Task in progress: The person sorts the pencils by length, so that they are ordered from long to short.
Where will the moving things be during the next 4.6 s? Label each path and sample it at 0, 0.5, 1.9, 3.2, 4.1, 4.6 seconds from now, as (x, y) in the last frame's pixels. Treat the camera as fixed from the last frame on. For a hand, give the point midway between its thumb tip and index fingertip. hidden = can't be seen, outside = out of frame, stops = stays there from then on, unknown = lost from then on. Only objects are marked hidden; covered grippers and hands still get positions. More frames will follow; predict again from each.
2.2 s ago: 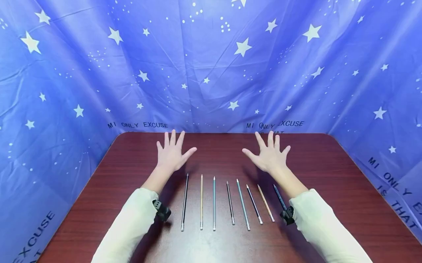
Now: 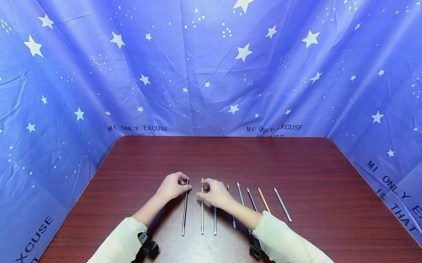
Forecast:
long black pencil: (185, 206) (186, 206) (181, 205) (198, 195) (201, 193) (199, 184)
long yellow pencil: (202, 206) (202, 206) (204, 205) (215, 192) stops
left hand: (192, 184) (192, 185) (189, 184) (201, 172) (203, 169) (202, 161)
right hand: (201, 190) (202, 193) (203, 191) (214, 178) (216, 176) (217, 175)

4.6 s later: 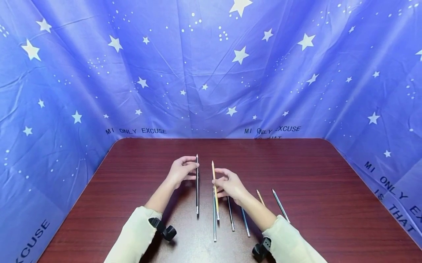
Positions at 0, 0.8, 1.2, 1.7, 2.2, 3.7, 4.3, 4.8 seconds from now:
long black pencil: (197, 186) (195, 165) (190, 167) (189, 171) stops
long yellow pencil: (216, 191) (218, 191) (220, 190) (220, 188) (220, 185) (209, 173) (204, 171) (199, 171)
left hand: (200, 163) (197, 145) (192, 149) (193, 155) (194, 157) stops
right hand: (216, 177) (219, 177) (220, 176) (221, 176) (220, 172) (210, 162) (204, 160) (200, 160)

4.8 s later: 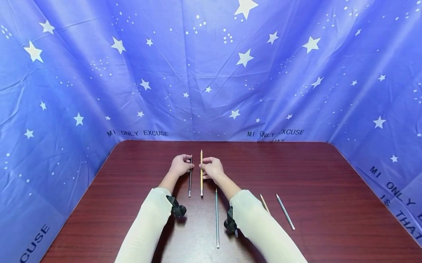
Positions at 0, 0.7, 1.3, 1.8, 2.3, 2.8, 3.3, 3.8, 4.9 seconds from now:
right hand: (203, 163) (201, 166) (199, 166) (199, 166) (200, 167) (199, 167) (202, 167) (207, 165) (216, 171)

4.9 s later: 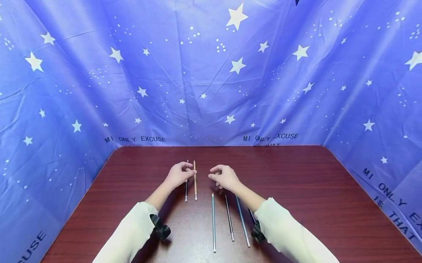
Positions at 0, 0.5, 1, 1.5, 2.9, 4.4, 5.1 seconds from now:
light blue pencil: (243, 221) (243, 221) (243, 221) (243, 221) (242, 220) (240, 214) (239, 210)
left hand: (196, 170) (202, 174) (210, 183) (216, 195) (219, 205) (218, 199) (219, 197)
right hand: (212, 175) (219, 179) (230, 187) (237, 197) (237, 205) (238, 204) (237, 199)

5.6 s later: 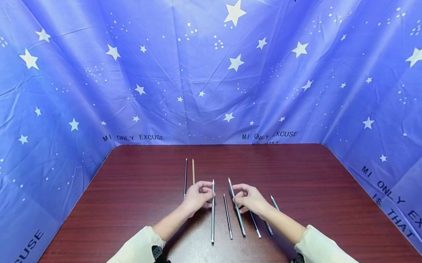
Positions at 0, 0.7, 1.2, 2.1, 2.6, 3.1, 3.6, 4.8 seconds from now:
light blue pencil: (213, 212) (215, 209) (215, 208) (215, 208) (214, 203) (212, 193) (207, 182) (203, 177)
left hand: (216, 190) (216, 188) (217, 187) (217, 187) (215, 182) (213, 173) (208, 164) (204, 161)

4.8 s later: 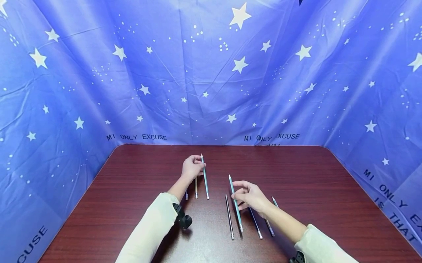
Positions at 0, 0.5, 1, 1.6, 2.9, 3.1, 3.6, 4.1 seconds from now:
light blue pencil: (236, 204) (236, 204) (236, 204) (237, 204) (235, 199) (235, 198) (234, 189) (230, 182)
right hand: (235, 191) (236, 192) (237, 191) (237, 191) (236, 187) (236, 185) (236, 177) (231, 171)

